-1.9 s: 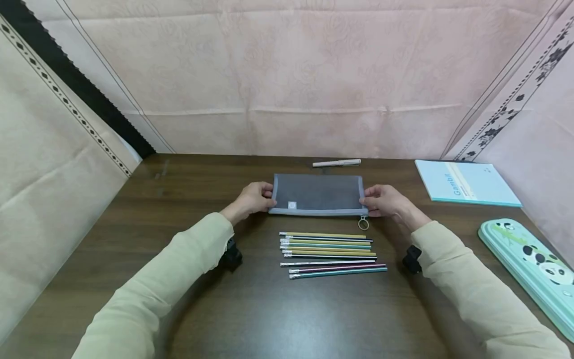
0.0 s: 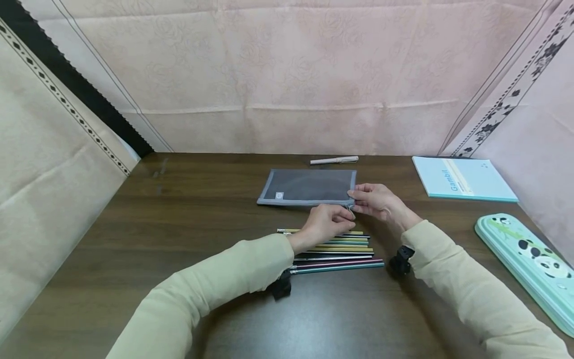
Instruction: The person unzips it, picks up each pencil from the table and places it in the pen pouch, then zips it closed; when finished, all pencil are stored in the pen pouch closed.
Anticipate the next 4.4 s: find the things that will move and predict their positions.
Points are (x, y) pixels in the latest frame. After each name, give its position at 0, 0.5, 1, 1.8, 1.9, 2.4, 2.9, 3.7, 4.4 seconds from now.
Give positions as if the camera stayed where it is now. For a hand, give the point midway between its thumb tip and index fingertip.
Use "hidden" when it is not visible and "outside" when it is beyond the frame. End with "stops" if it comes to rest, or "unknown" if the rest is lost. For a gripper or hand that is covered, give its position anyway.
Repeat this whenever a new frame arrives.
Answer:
gray mesh zipper pouch: (309, 187) (312, 188) (316, 186) (325, 186) (327, 185) (331, 187) stops
left hand: (352, 223) (340, 215) (318, 207) (282, 202) (278, 202) (271, 202) (269, 202) (272, 211) (276, 201)
right hand: (347, 192) (350, 194) (355, 194) (364, 193) (366, 193) (371, 193) stops

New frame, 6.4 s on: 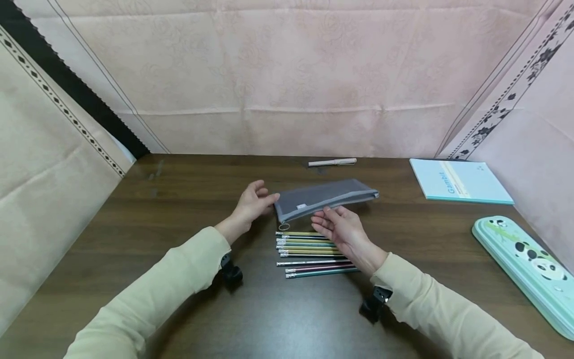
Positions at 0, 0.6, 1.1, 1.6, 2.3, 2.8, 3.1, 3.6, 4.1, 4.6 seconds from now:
gray mesh zipper pouch: (323, 199) (317, 196) (292, 207) (275, 209) (269, 208) (263, 207) (261, 206) (261, 207) (272, 210) (275, 212)
yellow pencil: (318, 234) (318, 234) (318, 234) (318, 234) (318, 234) (320, 236) (321, 234) (332, 192) (303, 211) (289, 211)
left hand: (272, 189) (305, 200) (292, 192) (278, 198) (272, 198) (265, 196) (264, 196) (265, 197) (278, 201) (281, 200)
right hand: (321, 209) (310, 209) (305, 221) (316, 224) (317, 231) (319, 234) (319, 234) (331, 197) (300, 208) (287, 205)

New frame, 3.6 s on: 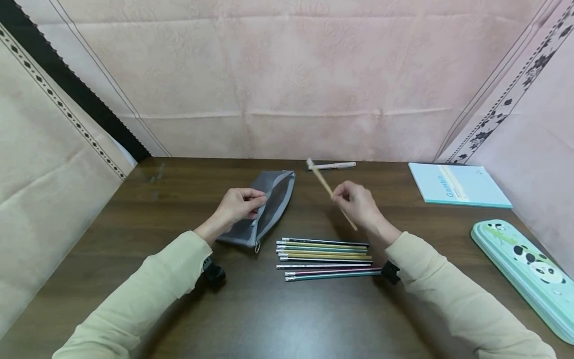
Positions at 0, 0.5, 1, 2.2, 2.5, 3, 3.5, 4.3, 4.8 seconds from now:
gray mesh zipper pouch: (261, 209) (272, 212) (275, 214) (273, 214) (272, 215) stops
yellow pencil: (332, 194) (303, 214) (289, 213) hidden hidden hidden hidden hidden hidden
dark blue pencil: (326, 241) (326, 241) (326, 241) (326, 241) (326, 241) (324, 242) (325, 242) (328, 231) (325, 207)
left hand: (265, 199) (278, 204) (281, 202) (277, 202) (276, 203) (274, 202) (271, 201) (265, 199) (271, 199)
right hand: (330, 200) (300, 210) (287, 208) (323, 234) (322, 238) (322, 239) (323, 241) (325, 231) (322, 206)

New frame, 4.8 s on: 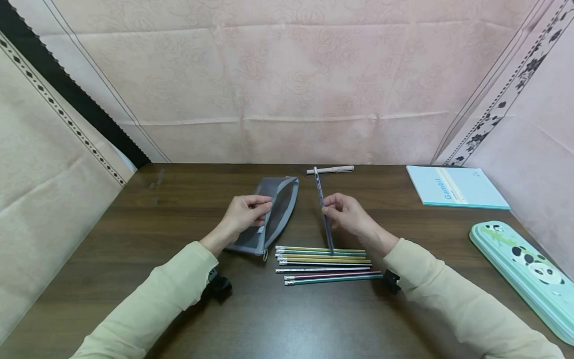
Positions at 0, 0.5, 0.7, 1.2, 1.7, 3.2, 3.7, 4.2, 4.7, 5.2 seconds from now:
gray mesh zipper pouch: (267, 215) (277, 219) (280, 220) (279, 220) (274, 219) (269, 219) (267, 218) (271, 218) (276, 221) (278, 222)
dark blue pencil: (324, 210) (301, 221) (295, 220) hidden hidden hidden hidden hidden hidden hidden
yellow pencil: (321, 248) (321, 248) (321, 248) (321, 248) (321, 248) (321, 248) (326, 242) (319, 211) (294, 225) hidden
left hand: (270, 203) (282, 205) (284, 206) (283, 207) (276, 208) (271, 207) (269, 205) (273, 206) (279, 207) (281, 209)
right hand: (320, 209) (298, 216) (293, 213) (294, 215) (320, 236) (320, 249) (325, 242) (317, 209) (292, 216) (289, 216)

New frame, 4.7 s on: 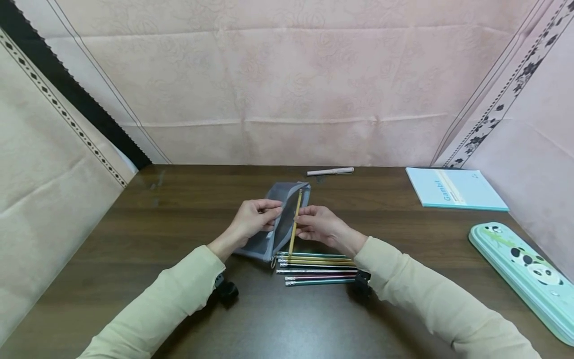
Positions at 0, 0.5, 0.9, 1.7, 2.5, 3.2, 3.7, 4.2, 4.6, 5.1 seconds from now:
teal green pencil: (321, 255) (321, 255) (321, 255) (321, 255) (321, 255) (321, 255) (326, 220) (308, 225) (298, 225) (285, 224)
right hand: (293, 217) (289, 216) (304, 229) (321, 251) (321, 254) (321, 255) (325, 223) (306, 221) (295, 221) (286, 219)

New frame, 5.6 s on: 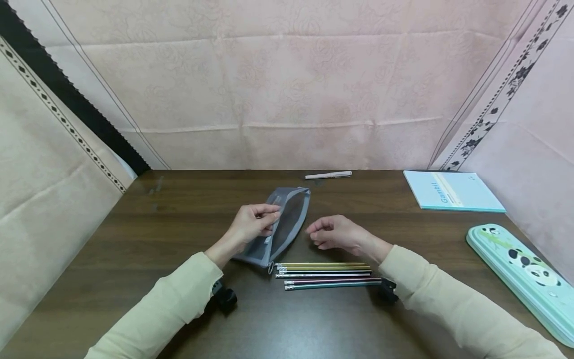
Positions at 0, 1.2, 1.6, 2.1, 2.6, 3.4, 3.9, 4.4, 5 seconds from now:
yellow pencil: (320, 263) (320, 263) (320, 263) (321, 261) (327, 251) (308, 232) (288, 228) hidden hidden
right hand: (308, 235) (320, 260) (320, 261) (321, 261) (327, 251) (303, 230) (285, 225) (290, 225) (319, 255)

